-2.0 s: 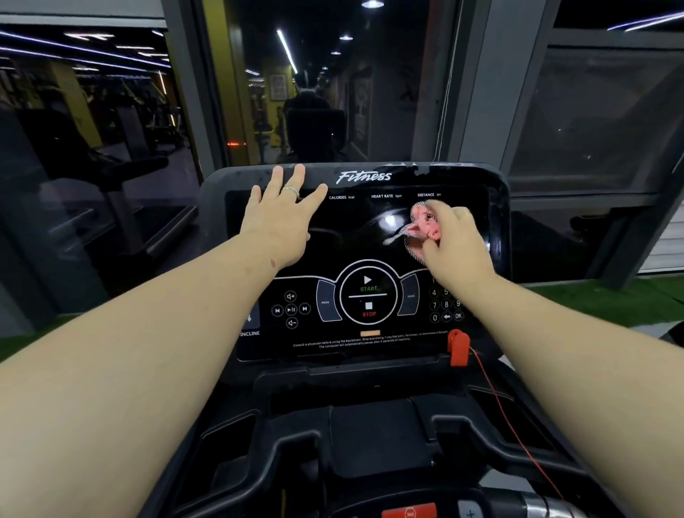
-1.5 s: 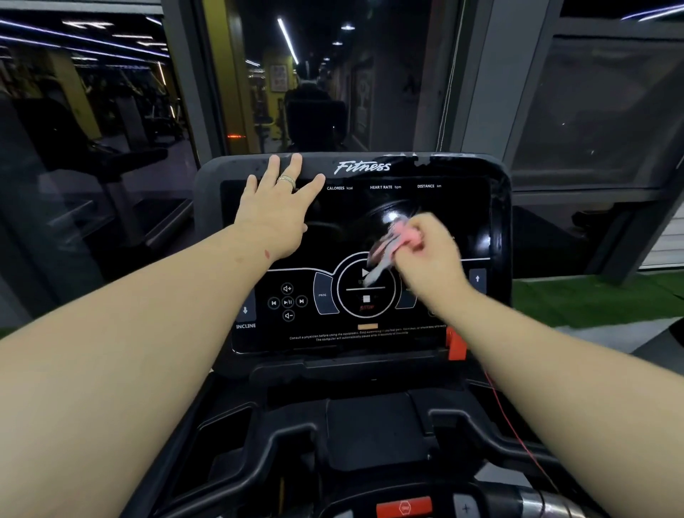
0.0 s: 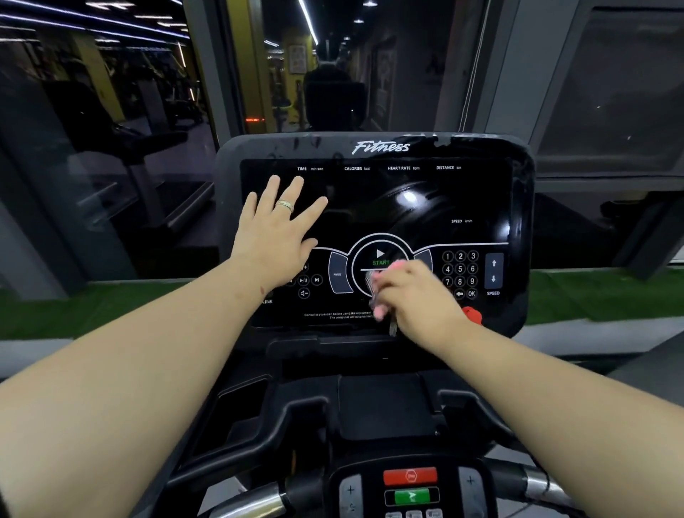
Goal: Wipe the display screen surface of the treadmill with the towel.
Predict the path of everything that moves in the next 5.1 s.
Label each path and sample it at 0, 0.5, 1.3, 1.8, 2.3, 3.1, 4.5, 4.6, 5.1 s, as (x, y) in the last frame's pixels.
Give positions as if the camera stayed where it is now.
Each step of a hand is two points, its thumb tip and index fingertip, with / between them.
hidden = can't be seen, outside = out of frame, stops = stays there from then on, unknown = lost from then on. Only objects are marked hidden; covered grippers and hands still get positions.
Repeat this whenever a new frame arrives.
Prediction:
pink towel with striped trim: (383, 286) (365, 322) (334, 330) (345, 331) (361, 337) (337, 335) (357, 327) (358, 323) (328, 308)
right hand: (398, 305)/(380, 313) (375, 323)/(367, 333) (355, 340)/(331, 343) (353, 333)/(339, 333) (370, 335)/(351, 340) (356, 346)/(334, 329) (369, 340)/(358, 328) (368, 325)/(356, 318) (349, 315)/(330, 304)

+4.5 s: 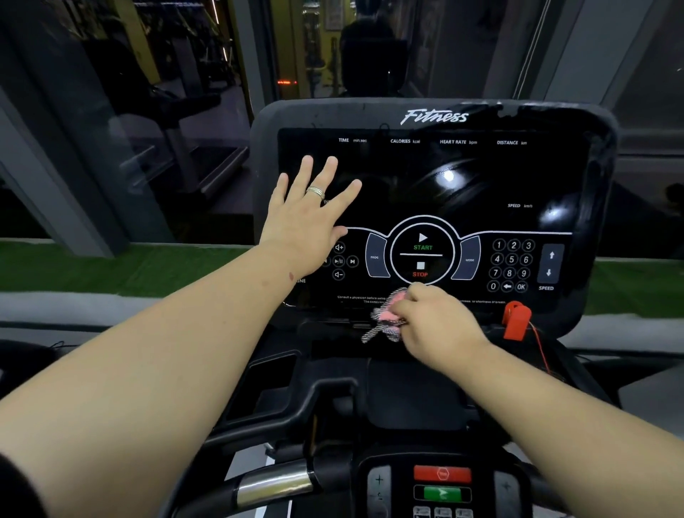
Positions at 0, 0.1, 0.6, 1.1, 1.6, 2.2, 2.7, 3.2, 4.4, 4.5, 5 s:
pink towel with striped trim: (391, 312) (393, 309) (364, 292) (363, 317) (353, 320) (327, 320) (334, 323) (340, 317) (317, 313) (335, 315) (334, 317)
right hand: (404, 327)/(392, 313) (404, 312)/(391, 303) (385, 300)/(366, 288) (386, 341)/(379, 323) (375, 338)/(369, 327) (349, 345)/(342, 329) (359, 347)/(347, 324) (361, 343)/(357, 321) (332, 326)/(321, 306) (350, 328)/(340, 308) (351, 330)/(337, 305)

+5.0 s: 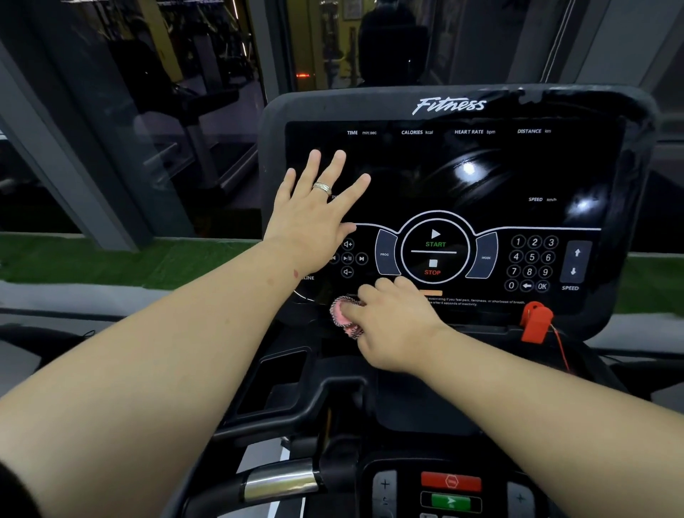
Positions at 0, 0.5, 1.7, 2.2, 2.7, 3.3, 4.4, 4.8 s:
pink towel with striped trim: (343, 315) (431, 309) (400, 259) (397, 254) (412, 244) (406, 239) (398, 230) (408, 218)
left hand: (352, 222)/(361, 171) (353, 222)/(362, 172) (365, 256)/(389, 251) (370, 212)/(380, 233) (388, 198)/(402, 216) (380, 239)/(390, 220) (384, 217)/(403, 204) (394, 218)/(421, 190)
right hand: (360, 329)/(346, 303) (448, 315)/(427, 308) (451, 232)/(439, 230) (474, 221)/(468, 214) (439, 206)/(443, 174) (414, 230)/(414, 225) (396, 212)/(405, 227) (417, 203)/(406, 187)

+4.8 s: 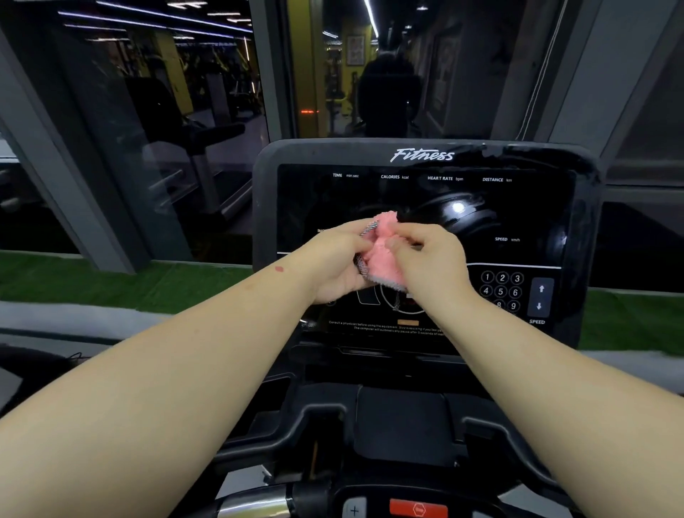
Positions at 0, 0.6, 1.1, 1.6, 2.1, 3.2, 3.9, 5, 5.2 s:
pink towel with striped trim: (384, 252) (381, 246) (403, 251) (398, 266) (312, 336) (389, 349) (396, 353) (327, 334) (328, 343)
left hand: (371, 252)/(395, 228) (372, 250)/(385, 222) (342, 265)/(362, 235) (308, 254)/(341, 236) (307, 263)/(342, 237) (303, 267)/(337, 241) (315, 286)/(339, 237) (295, 277)/(338, 238) (293, 275)/(337, 237)
right hand: (391, 239)/(382, 225) (393, 247)/(392, 226) (411, 258)/(401, 237) (411, 273)/(394, 261) (321, 344)/(305, 340) (394, 359)/(390, 349) (397, 359)/(396, 361) (335, 331)/(329, 329) (329, 341)/(325, 337)

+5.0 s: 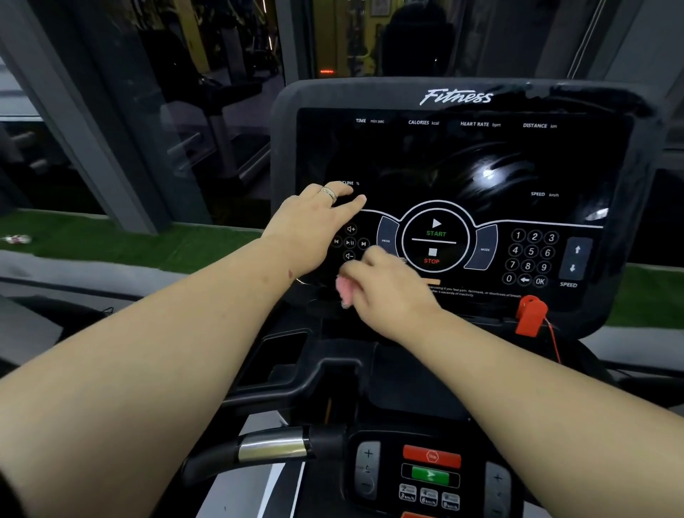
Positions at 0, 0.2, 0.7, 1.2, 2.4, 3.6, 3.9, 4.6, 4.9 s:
pink towel with striped trim: (345, 288) (345, 297) (346, 298) (326, 293) (340, 295) (442, 310) (411, 308) (361, 292) (382, 295)
left hand: (313, 230)/(359, 190) (311, 228)/(358, 189) (313, 230)/(359, 189) (313, 230)/(358, 190) (316, 234)/(357, 190) (338, 250)/(354, 194) (368, 250)/(398, 203) (306, 254)/(338, 225) (306, 249)/(340, 220)
right hand: (353, 285)/(347, 283) (346, 295)/(342, 292) (347, 293)/(344, 290) (359, 293)/(331, 274) (360, 303)/(341, 293) (452, 333)/(447, 329) (433, 332)/(413, 331) (383, 305)/(362, 299) (394, 309)/(379, 291)

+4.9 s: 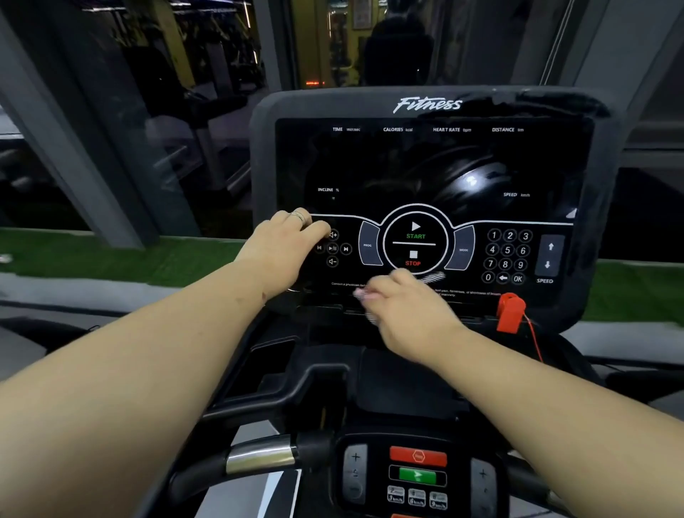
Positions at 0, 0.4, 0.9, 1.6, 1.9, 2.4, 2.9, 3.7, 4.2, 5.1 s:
pink towel with striped trim: (367, 299) (367, 301) (403, 300) (454, 311) (427, 311) (466, 318) (420, 326) (395, 314) (428, 304) (397, 403)
left hand: (290, 256)/(322, 226) (289, 257)/(324, 225) (306, 267)/(332, 237) (368, 316)/(379, 304) (365, 314)/(376, 306) (365, 311)/(374, 306) (366, 312)/(374, 307) (361, 316)/(369, 302) (380, 325)/(381, 278) (349, 339)/(369, 302)
right hand: (379, 312)/(363, 295) (380, 310)/(365, 295) (426, 313)/(407, 310) (471, 339)/(459, 341) (439, 338)/(424, 333) (480, 339)/(467, 313) (429, 345)/(414, 318) (409, 329)/(391, 330) (459, 319)/(446, 288) (423, 393)/(391, 392)

